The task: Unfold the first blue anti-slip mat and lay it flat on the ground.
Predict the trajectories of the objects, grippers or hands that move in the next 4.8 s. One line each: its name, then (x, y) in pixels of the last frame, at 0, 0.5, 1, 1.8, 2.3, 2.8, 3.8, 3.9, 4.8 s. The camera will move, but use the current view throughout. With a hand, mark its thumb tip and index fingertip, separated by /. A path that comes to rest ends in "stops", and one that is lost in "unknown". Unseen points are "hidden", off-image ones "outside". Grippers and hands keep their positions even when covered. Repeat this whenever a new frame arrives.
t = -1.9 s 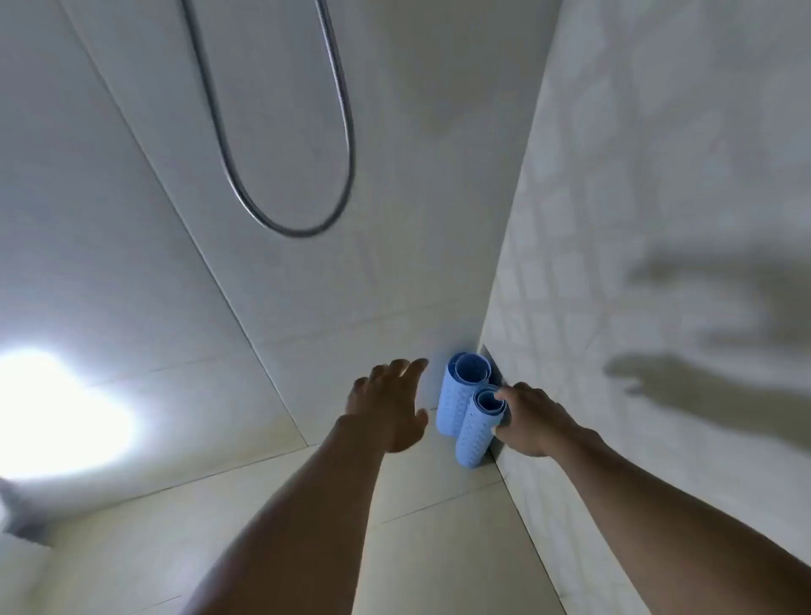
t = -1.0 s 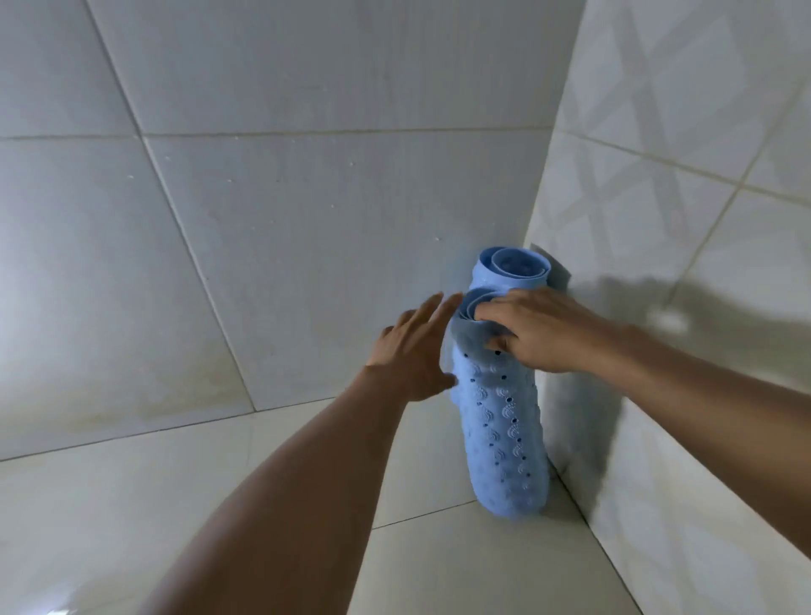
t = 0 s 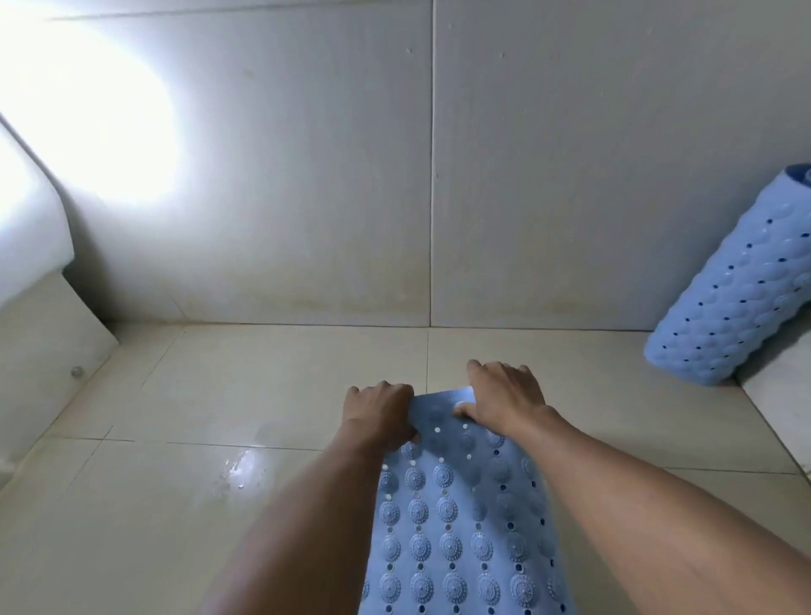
blue anti-slip mat: (456, 514) (459, 552) (482, 563) (448, 554) (459, 547) (467, 549) (489, 557) (491, 558) (520, 561)
left hand: (419, 431)/(406, 405) (416, 449)/(401, 415) (454, 528)/(432, 459) (424, 563)/(384, 485) (437, 572)/(426, 469) (409, 570)/(422, 469) (410, 570)/(419, 466) (411, 570)/(419, 467) (445, 555)/(422, 461)
right hand: (453, 405)/(476, 385) (479, 468)/(506, 477) (495, 474)/(535, 472) (480, 481)/(524, 460) (496, 474)/(538, 471) (534, 462)/(583, 473) (581, 479)/(650, 457) (594, 469)/(652, 463) (687, 527)/(765, 528)

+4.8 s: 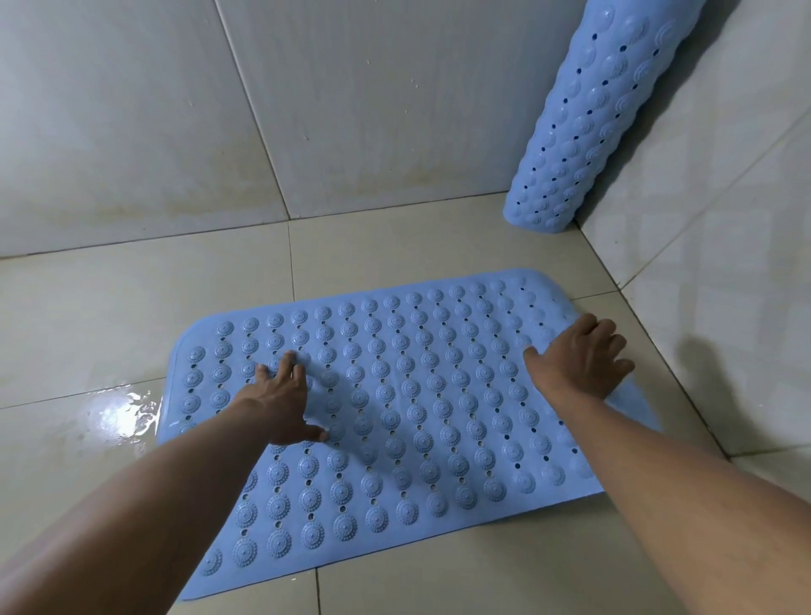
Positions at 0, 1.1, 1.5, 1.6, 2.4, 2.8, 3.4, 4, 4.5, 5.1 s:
blue anti-slip mat: (399, 418) (405, 400) stops
left hand: (330, 434)/(297, 359) (454, 333)/(432, 295) (457, 334)/(432, 294) (457, 334)/(432, 294) (360, 358)/(331, 322) (266, 356)/(246, 323) (266, 362)/(248, 324) (265, 366)/(240, 336) (264, 502)/(241, 457) (272, 491)/(247, 454)
right hand: (531, 351)/(585, 334) (479, 313)/(489, 292) (478, 315)/(483, 291) (478, 316)/(483, 291) (411, 342)/(415, 306) (303, 340)/(312, 310) (307, 342)/(308, 314) (297, 356)/(306, 320) (317, 479)/(309, 444) (316, 472)/(311, 430)

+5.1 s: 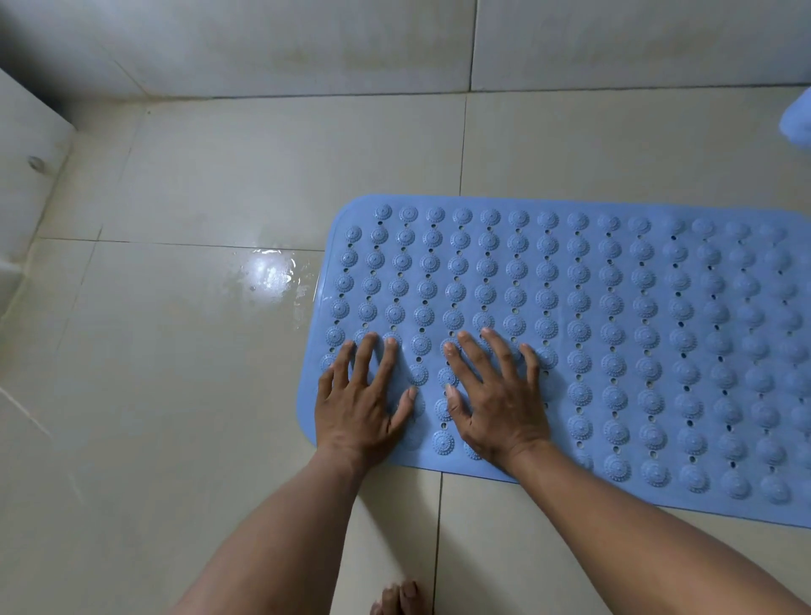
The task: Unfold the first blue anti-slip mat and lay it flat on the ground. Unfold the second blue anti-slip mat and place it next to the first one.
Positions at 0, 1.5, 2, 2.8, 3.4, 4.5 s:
blue anti-slip mat: (798, 120) (798, 120) (798, 120) outside outside (496, 195)
left hand: (408, 390)/(387, 347) (689, 412)/(665, 374) (712, 396)/(695, 350) outside outside outside
right hand: (454, 386)/(455, 344) (758, 401)/(760, 378) (753, 400)/(769, 364) outside outside outside

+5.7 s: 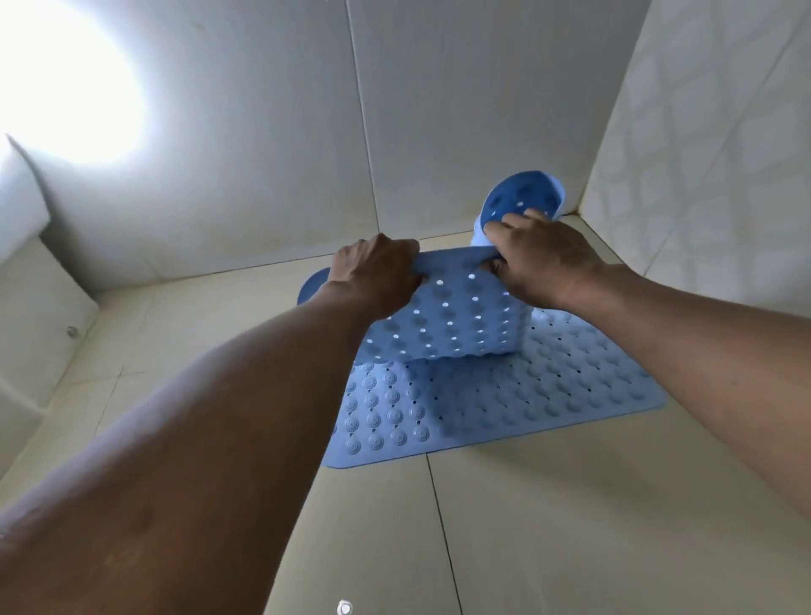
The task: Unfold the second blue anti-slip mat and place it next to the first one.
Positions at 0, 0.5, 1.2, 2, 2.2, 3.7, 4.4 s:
blue anti-slip mat: (444, 304) (456, 422) (523, 608) outside outside (563, 605) (567, 602)
left hand: (426, 267)/(404, 261) (429, 336)/(377, 337) (438, 484)/(419, 461) (464, 553)/(425, 486) (465, 556)/(421, 492) (482, 600)/(440, 495) (482, 580)/(444, 486)
right hand: (483, 257)/(500, 245) (498, 307)/(509, 302) (488, 445)/(502, 409) (534, 470)/(582, 479) (530, 475)/(557, 489) (637, 495)/(699, 460) (662, 480)/(731, 458)

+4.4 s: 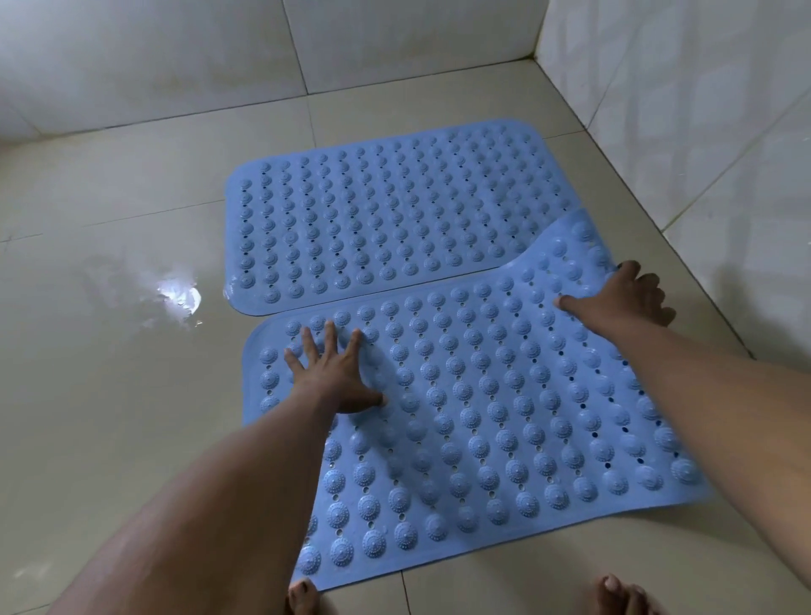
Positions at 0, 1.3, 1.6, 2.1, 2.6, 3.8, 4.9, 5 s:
left hand: (389, 395)/(360, 325) (445, 398)/(414, 323) (441, 397)/(397, 325) (436, 398)/(396, 323) (444, 362)/(407, 310) (527, 310)/(511, 283) (326, 354)/(307, 321) (326, 357)/(307, 323)
right hand: (557, 302)/(622, 279) (516, 338)/(548, 315) (515, 335)/(545, 310) (514, 342)/(545, 309) (523, 333)/(547, 306) (558, 288)/(563, 274) (341, 341)/(339, 315) (342, 341)/(339, 315)

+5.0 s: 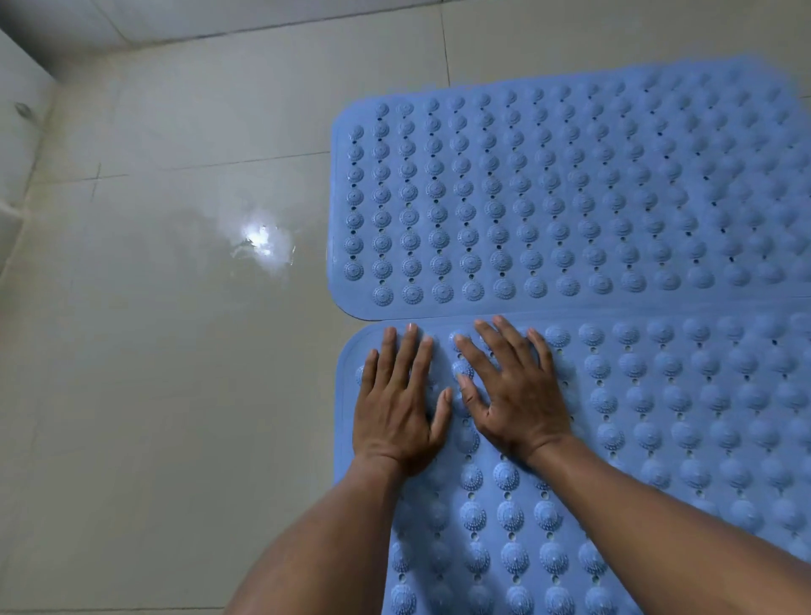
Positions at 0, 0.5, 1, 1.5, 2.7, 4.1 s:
left hand: (444, 391)/(423, 337) (432, 390)/(425, 340) (458, 497)/(420, 417) (443, 550)/(421, 458) (544, 557)/(495, 439) (787, 528)/(766, 467)
right hand: (467, 373)/(465, 335) (466, 371)/(463, 335) (492, 510)/(501, 432) (476, 555)/(501, 457) (629, 530)/(642, 455) outside

